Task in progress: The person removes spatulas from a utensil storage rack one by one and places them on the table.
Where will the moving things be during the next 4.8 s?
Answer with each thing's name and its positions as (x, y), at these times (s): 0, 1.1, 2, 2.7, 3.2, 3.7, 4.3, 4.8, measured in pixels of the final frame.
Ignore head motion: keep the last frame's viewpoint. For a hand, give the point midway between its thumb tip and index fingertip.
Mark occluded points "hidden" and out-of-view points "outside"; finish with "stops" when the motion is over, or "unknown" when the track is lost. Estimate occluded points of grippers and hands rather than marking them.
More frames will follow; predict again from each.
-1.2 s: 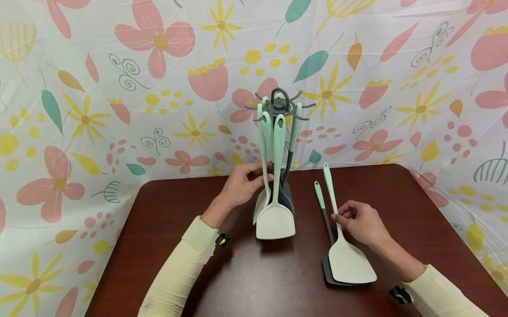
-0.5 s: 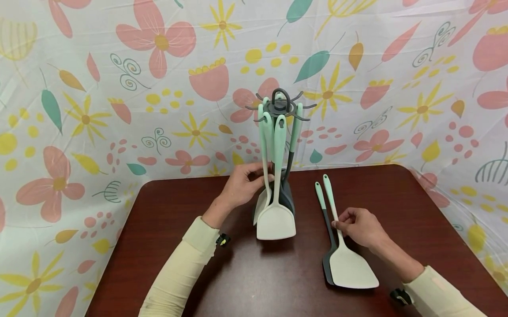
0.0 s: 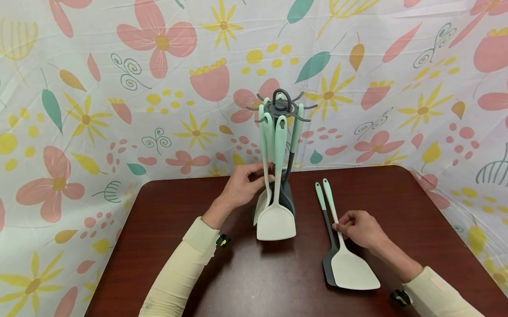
right hand: (345, 228) (344, 229) (345, 229) (349, 222) (344, 208) (340, 200) (327, 191) (319, 185)

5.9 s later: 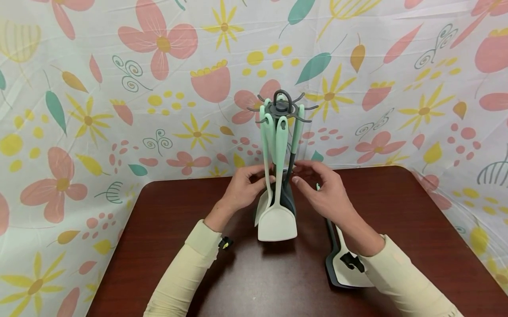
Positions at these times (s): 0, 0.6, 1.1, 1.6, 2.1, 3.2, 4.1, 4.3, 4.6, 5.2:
gray spatula with mint handle: (291, 166) (291, 166) (291, 166) (291, 167) (291, 167) (294, 166) (297, 166) (297, 165) (300, 166) (304, 164)

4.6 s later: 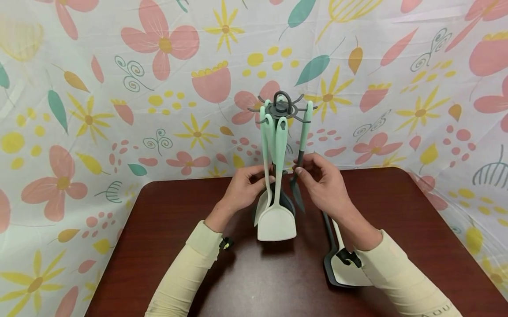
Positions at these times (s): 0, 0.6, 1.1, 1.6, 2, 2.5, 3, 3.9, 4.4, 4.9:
gray spatula with mint handle: (299, 166) (303, 165) (308, 165) (314, 165) (321, 169) (327, 173) (332, 180) (342, 196) (347, 207) (347, 214)
right hand: (304, 166) (309, 165) (315, 164) (320, 167) (326, 170) (333, 173) (338, 179) (348, 191) (352, 198) (352, 206)

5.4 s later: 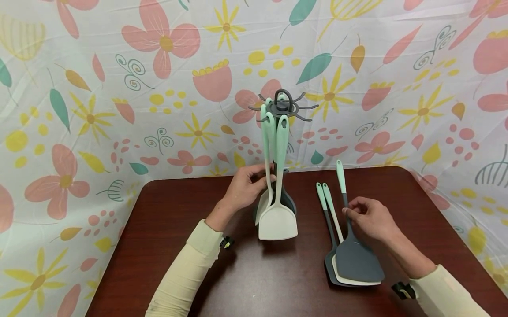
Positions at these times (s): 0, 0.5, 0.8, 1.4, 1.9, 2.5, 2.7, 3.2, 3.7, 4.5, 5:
gray spatula with mint handle: (348, 219) (347, 222) (348, 224) (348, 226) (347, 230) (346, 232) (345, 233) (345, 234) (345, 235) (347, 244) (347, 244)
right hand: (353, 211) (352, 215) (352, 218) (351, 220) (351, 222) (350, 224) (350, 225) (350, 225) (352, 225) (354, 212) (348, 209)

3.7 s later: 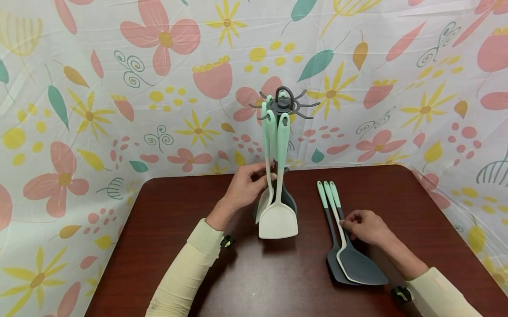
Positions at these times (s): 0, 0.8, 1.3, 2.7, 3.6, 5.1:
right hand: (352, 224) (354, 211) (349, 208) (318, 190) (302, 185) (288, 182)

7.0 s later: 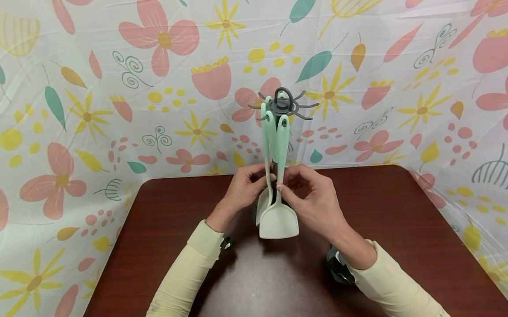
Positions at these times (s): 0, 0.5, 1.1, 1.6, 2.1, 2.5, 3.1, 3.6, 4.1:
small white spatula with mint handle: (280, 184) (282, 185) (285, 189) (295, 190) (307, 192) (318, 193) (337, 196) (354, 198) (360, 202)
right hand: (288, 184) (289, 187) (294, 190) (303, 192) (315, 193) (325, 194) (345, 196) (362, 197) (369, 195)

